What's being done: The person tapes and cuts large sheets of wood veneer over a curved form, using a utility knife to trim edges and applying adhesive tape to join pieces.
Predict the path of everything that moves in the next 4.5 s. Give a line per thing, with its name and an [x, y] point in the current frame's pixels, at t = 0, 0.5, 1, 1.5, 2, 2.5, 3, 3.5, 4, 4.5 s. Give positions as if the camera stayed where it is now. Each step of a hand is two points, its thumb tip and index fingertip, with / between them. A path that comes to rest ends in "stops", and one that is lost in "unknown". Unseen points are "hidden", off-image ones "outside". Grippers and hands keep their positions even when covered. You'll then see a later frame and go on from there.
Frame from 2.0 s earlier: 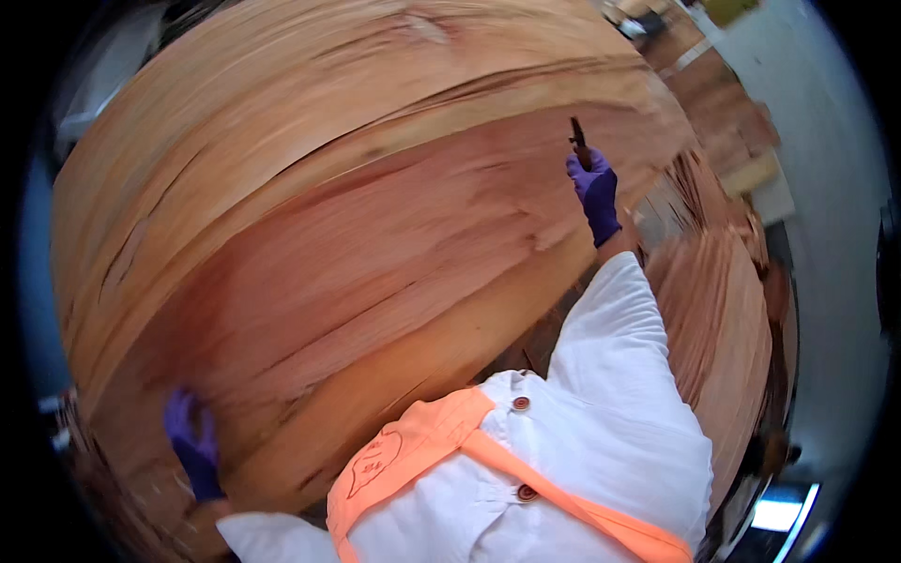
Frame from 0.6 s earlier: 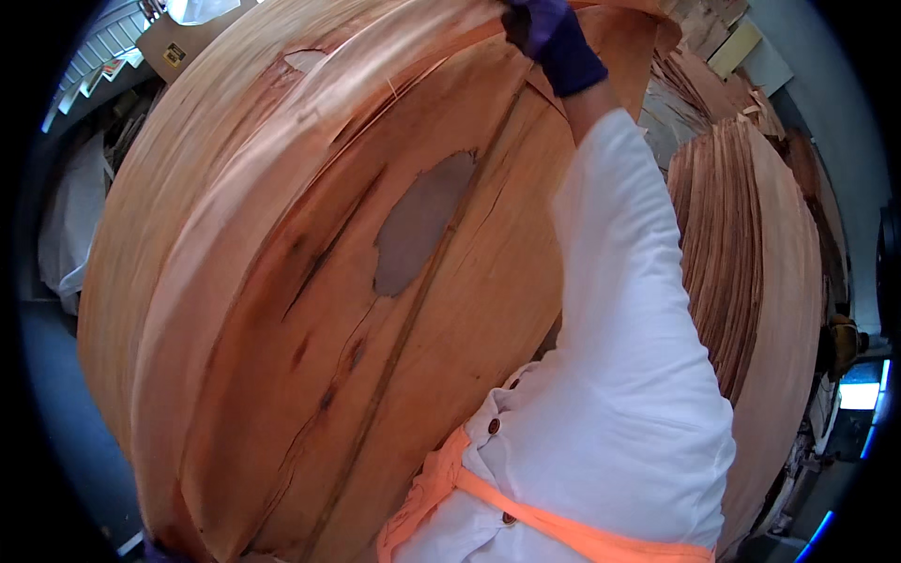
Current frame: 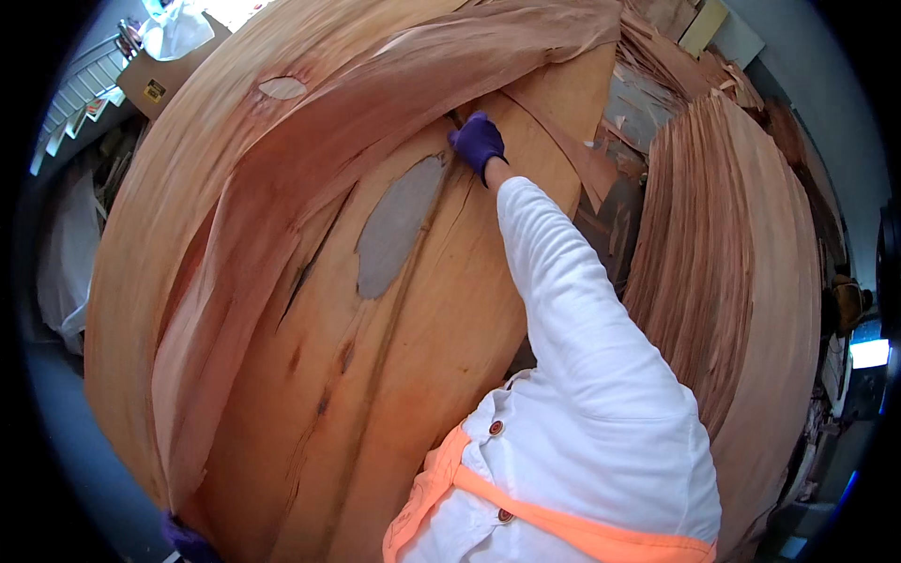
utility knife: [458, 124] [522, 143] [451, 184] [456, 122] [498, 106] [493, 129] [498, 142] [261, 212] [260, 463] [206, 450]
reddish wood veneer sheet: [303, 176] [326, 191] [332, 202] [219, 352] [302, 371] [305, 402] [316, 391] [318, 398] [307, 436] [279, 450]
long thin bamboo stick: [393, 318] [466, 334] [470, 352] stops
left hand: [180, 523]/[174, 516] [179, 526]/[171, 513] [160, 524]/[151, 512] [181, 551]/[171, 537] [306, 523]/[291, 516] [312, 542]/[296, 533] [285, 533]/[270, 531] stops
right hand: [443, 133]/[461, 128] [516, 159]/[531, 155] [433, 180]/[420, 180] [449, 156]/[429, 135] [490, 127]/[482, 108] [490, 151]/[479, 139] [497, 160]/[485, 148] [287, 230]/[260, 213] [259, 452]/[238, 448] [210, 440]/[208, 438]

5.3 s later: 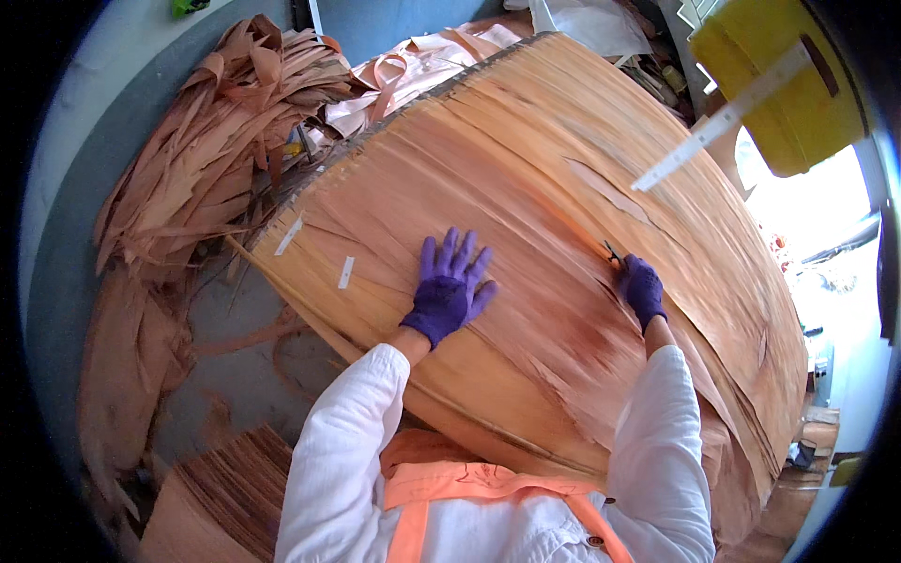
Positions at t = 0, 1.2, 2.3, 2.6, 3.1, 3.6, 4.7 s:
utility knife: [617, 259] [618, 264] [611, 265] [611, 264] [609, 264] [591, 333] [580, 362]
reddish wood veneer sheet: [570, 317] [568, 317] [557, 314] [554, 318] [567, 318] [568, 353] [542, 357]
long thin bamboo stick: [500, 438] [495, 436] [479, 383] stops
left hand: [494, 286]/[489, 252] [372, 369]/[372, 360] [343, 320]/[319, 286] [340, 318]/[318, 284] [402, 266]/[411, 252] [357, 290]/[370, 279] [403, 293]/[408, 266]
right hand: [617, 264]/[626, 266] [622, 272]/[629, 273] [623, 277]/[623, 273] [622, 276]/[620, 273] [621, 278]/[620, 272] [612, 339]/[614, 323] [604, 363]/[604, 344]

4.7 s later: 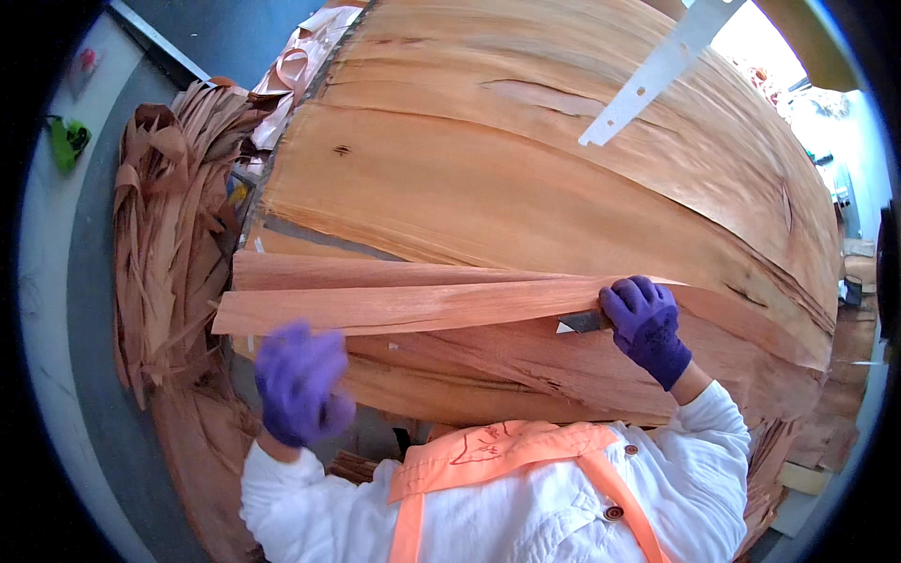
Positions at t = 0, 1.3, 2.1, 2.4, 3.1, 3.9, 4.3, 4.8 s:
utility knife: [586, 322] [593, 264] [571, 227] [579, 218] [588, 200] [565, 196] [740, 281] [761, 306]
reddish wood veneer sheet: [542, 331] [544, 320] [539, 306] [532, 299] [523, 288] [594, 315] [632, 324] [657, 328]
left hand: [352, 366]/[341, 339] [379, 237]/[381, 212] [332, 213]/[324, 183] [360, 224]/[348, 193] [358, 230]/[340, 200] [370, 214]/[367, 184] [365, 207]/[362, 177] [343, 211]/[340, 181]
right hand: [614, 314]/[607, 294] [613, 269]/[611, 258] [595, 239]/[592, 228] [601, 230]/[599, 221] [601, 210]/[604, 204] [592, 212]/[592, 205] [738, 293]/[740, 293] [757, 316]/[757, 314]

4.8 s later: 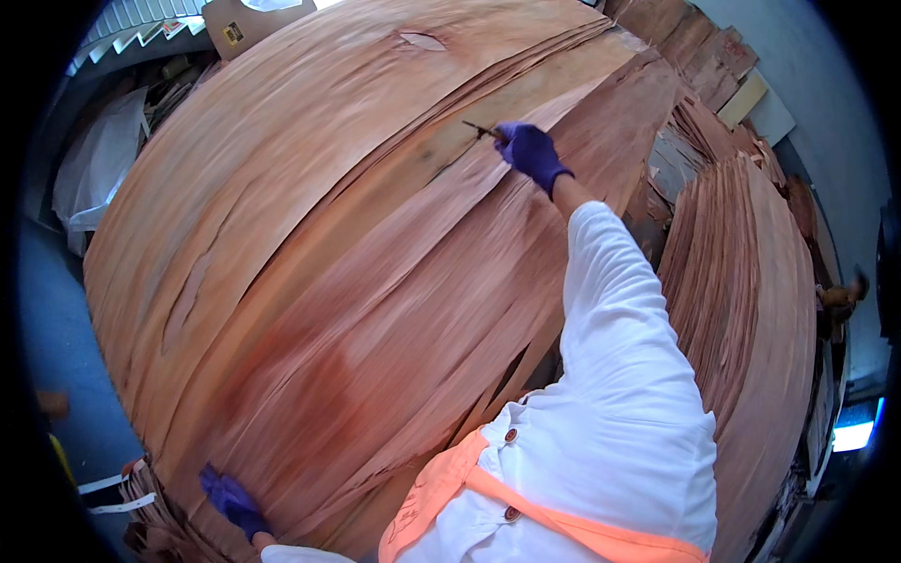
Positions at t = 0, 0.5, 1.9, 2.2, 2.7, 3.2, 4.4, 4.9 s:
utility knife: [487, 132] [512, 130] [489, 98] [512, 99] [523, 128] [497, 132] [294, 385] [250, 418]
reddish wood veneer sheet: [422, 296] [446, 275] [447, 270] [452, 271] [453, 290] [447, 310] [340, 390] [292, 417]
left hand: [231, 481]/[210, 470] [227, 496]/[210, 483] [228, 494]/[211, 479] [219, 492]/[204, 481] [218, 496]/[202, 486] [220, 491]/[204, 481] [228, 464]/[205, 469] [220, 475]/[204, 473]
right hand: [495, 143]/[495, 140] [523, 143]/[511, 126] [502, 106]/[497, 101] [510, 108]/[502, 95] [520, 136]/[523, 123] [499, 142]/[484, 131] [305, 377]/[286, 373] [253, 411]/[246, 406]

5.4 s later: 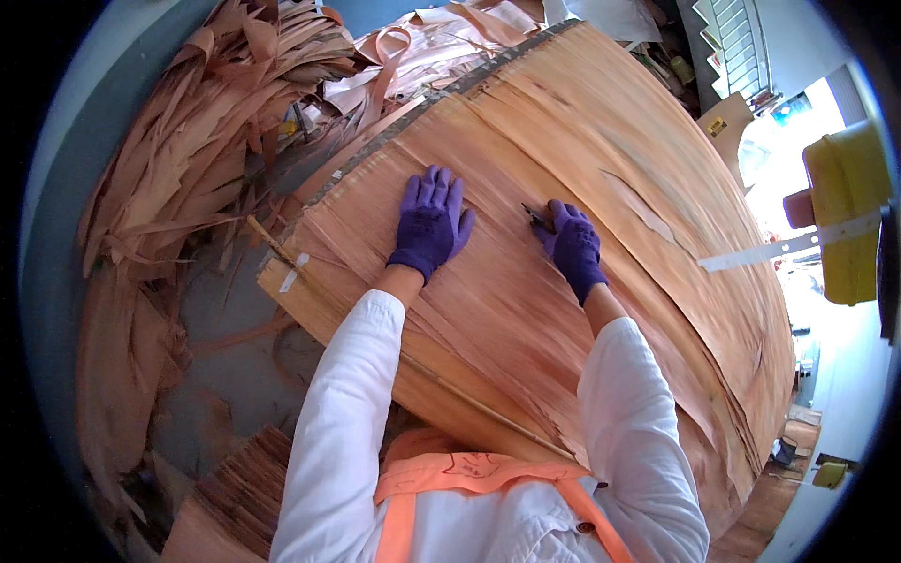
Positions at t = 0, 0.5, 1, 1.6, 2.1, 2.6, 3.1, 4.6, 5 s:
utility knife: [539, 220] [548, 202] [545, 202] [517, 247] [563, 206] [472, 145] [461, 130] [525, 196] [514, 196]
reddish wood veneer sheet: [542, 310] [543, 304] [532, 300] [527, 319] [534, 313] [521, 291] [518, 286] [545, 315] [581, 370]
left hand: [466, 211]/[456, 179] [465, 211]/[451, 175] [451, 191]/[435, 162] [437, 185]/[420, 155] [439, 176]/[423, 151] [448, 167]/[433, 142] [450, 167]/[436, 142] [457, 166]/[447, 142] [481, 198]/[477, 167]
right hand: [539, 223]/[549, 208] [545, 213]/[552, 210] [543, 212]/[550, 207] [539, 254]/[537, 244] [561, 214]/[568, 196] [473, 157]/[482, 153] [448, 139]/[461, 137] [530, 206]/[530, 204] [499, 197]/[502, 193]

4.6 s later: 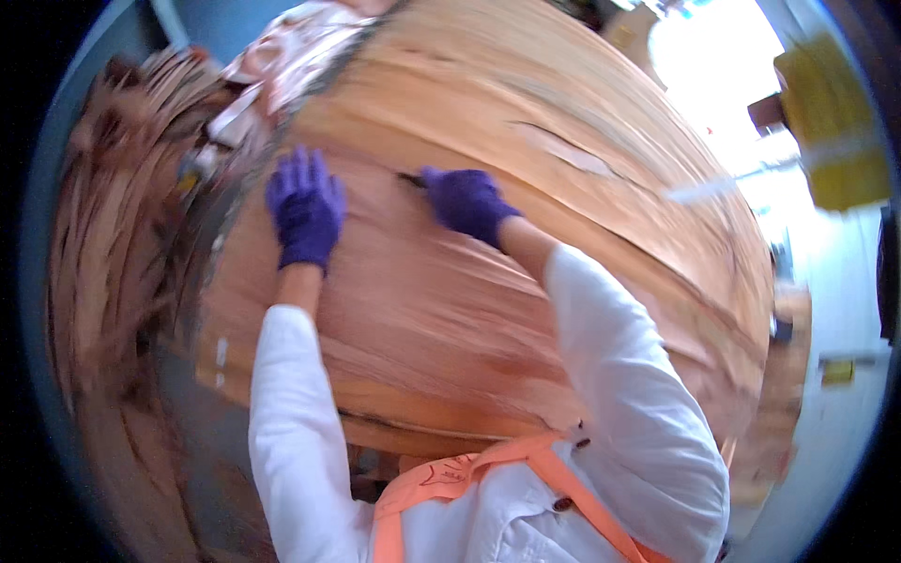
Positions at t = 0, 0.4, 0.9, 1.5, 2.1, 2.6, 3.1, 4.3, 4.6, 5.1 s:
utility knife: [418, 182] [408, 185] [531, 235] [624, 285] [614, 279] [679, 323] [700, 337] [720, 363] stops
reddish wood veneer sheet: [486, 296] [546, 332] [522, 347] [554, 344] [623, 359] [608, 366] [652, 367] [667, 380] stops
left hand: [333, 180]/[314, 158] [372, 201]/[357, 170] [366, 198]/[349, 165] [352, 190]/[338, 159] [569, 275]/[572, 242] [559, 271]/[563, 241] [665, 302]/[677, 294] [689, 360]/[698, 347] stops
right hand: [427, 192]/[427, 187] [391, 194]/[394, 186] [534, 238]/[531, 236] [631, 286]/[625, 280] [612, 289]/[607, 280] [683, 327]/[679, 325] [703, 340]/[700, 336] [723, 365]/[721, 363] [722, 368]/[720, 366] [727, 368]/[728, 363]

